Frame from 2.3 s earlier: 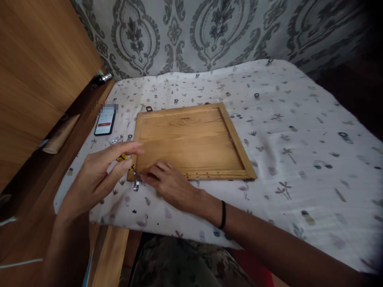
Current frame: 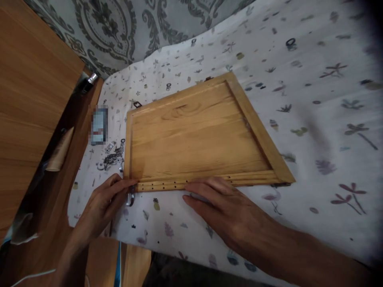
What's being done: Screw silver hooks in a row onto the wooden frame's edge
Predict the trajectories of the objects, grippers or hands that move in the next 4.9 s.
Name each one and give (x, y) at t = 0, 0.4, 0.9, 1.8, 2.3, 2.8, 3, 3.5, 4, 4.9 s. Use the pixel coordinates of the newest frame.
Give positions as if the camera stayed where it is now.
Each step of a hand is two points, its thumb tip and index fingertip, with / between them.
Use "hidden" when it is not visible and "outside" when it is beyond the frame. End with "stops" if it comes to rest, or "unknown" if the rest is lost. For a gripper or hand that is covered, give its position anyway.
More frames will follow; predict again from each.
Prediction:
yellow and black screwdriver: (111, 219) (109, 218) (73, 209) (51, 212) (61, 212) (63, 205) (61, 206) (63, 209) (56, 208) (65, 215)
left hand: (126, 188)/(138, 182) (120, 185)/(130, 177) (66, 186)/(68, 177) (22, 188)/(16, 193) (35, 188)/(44, 190) (55, 182)/(61, 184) (65, 184)/(63, 180) (57, 182)/(68, 171) (35, 170)/(43, 179) (71, 187)/(69, 180)
right hand: (212, 212)/(182, 203) (212, 211)/(182, 204) (197, 204)/(178, 205) (145, 193)/(135, 188) (143, 194)/(137, 188) stops

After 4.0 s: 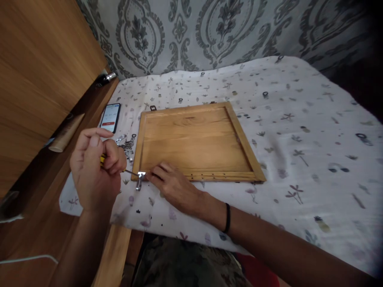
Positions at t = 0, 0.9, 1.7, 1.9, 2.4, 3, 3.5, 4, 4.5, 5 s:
yellow and black screwdriver: (114, 165) (126, 170) (127, 171) (127, 169) (123, 169) (126, 169) (128, 168) (125, 170) (123, 166) (116, 162)
left hand: (106, 132)/(111, 140) (130, 151)/(135, 143) (128, 138)/(131, 144) (125, 145)/(130, 149) (111, 139)/(109, 144) (121, 138)/(121, 141) (121, 147)/(128, 152) (113, 139)/(124, 146) (124, 140)/(127, 139) (118, 135)/(115, 138)

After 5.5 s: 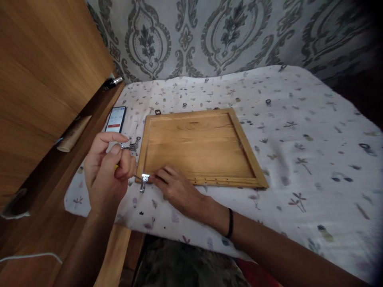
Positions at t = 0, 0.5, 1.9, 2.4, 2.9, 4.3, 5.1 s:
yellow and black screwdriver: (120, 169) (124, 170) hidden (102, 195) (103, 191) (90, 169) (97, 145)
right hand: (155, 184)/(149, 179) (155, 184)/(150, 181) (155, 184)/(150, 180) (161, 183)/(148, 178) (160, 183)/(146, 178) (157, 184)/(159, 191) (159, 181)/(161, 189)

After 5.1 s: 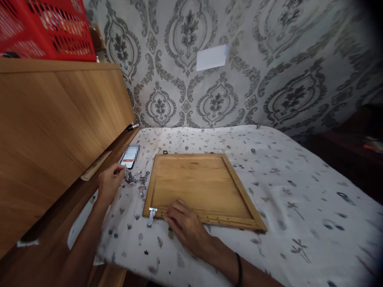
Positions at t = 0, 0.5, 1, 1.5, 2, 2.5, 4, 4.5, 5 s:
yellow and black screwdriver: (115, 175) (121, 180) (129, 187) (139, 195) (147, 210) (153, 201) (122, 205) stops
silver metal hook: hidden (127, 174) (139, 184) (161, 202) (171, 221) (175, 215) (164, 218) stops
right hand: (166, 215)/(167, 224) (164, 214)/(165, 224) (164, 215)/(167, 226) (163, 210)/(161, 209) (171, 234)/(171, 232) (185, 226)/(177, 229) (160, 228)/(163, 235) (157, 226)/(161, 234) (157, 225)/(161, 234)

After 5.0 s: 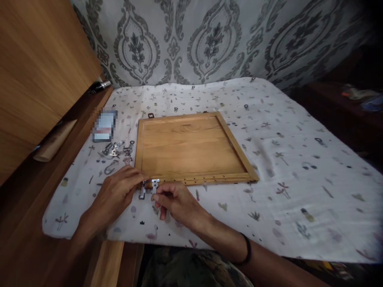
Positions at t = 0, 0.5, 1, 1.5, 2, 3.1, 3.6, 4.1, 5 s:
yellow and black screwdriver: (101, 184) (101, 185) (102, 185) (102, 184) (102, 184) (102, 183) (105, 180) (90, 185) (68, 192)
left hand: (136, 178)/(153, 178) (135, 184)/(154, 181) (135, 185)/(154, 183) (135, 185)/(154, 182) (135, 185)/(155, 183) (135, 184)/(158, 183) (136, 182)/(160, 179) (124, 174)/(143, 169) (107, 158)/(114, 158)
right hand: (150, 196)/(156, 204) (150, 197)/(157, 205) (151, 196)/(156, 205) (153, 198)/(157, 206) (153, 197)/(157, 206) (164, 191)/(156, 185) (164, 194)/(157, 185) (163, 193)/(155, 187) (169, 189)/(155, 187)

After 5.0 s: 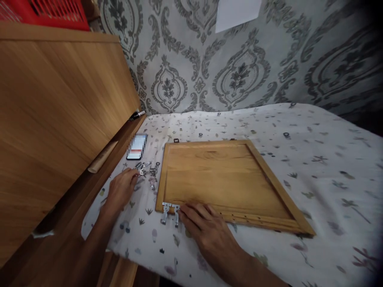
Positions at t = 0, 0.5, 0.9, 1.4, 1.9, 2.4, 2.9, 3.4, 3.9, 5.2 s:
yellow and black screwdriver: (104, 201) (108, 187) hidden hidden hidden hidden hidden hidden (111, 190) (115, 190)
left hand: (136, 176)/(141, 176) (141, 175)/(145, 178) (148, 186)/(148, 189) (175, 203)/(176, 209) (176, 203)/(177, 208) (175, 202)/(178, 209) (178, 205)/(177, 212) (144, 175)/(145, 177) (144, 171)/(148, 171) (149, 175)/(150, 179)
right hand: (190, 219)/(176, 214) (188, 219)/(177, 213) (184, 222)/(177, 214) (184, 223)/(178, 213) (184, 224)/(177, 214) (183, 224)/(177, 214) (183, 224)/(176, 214) (187, 220)/(177, 214) stops

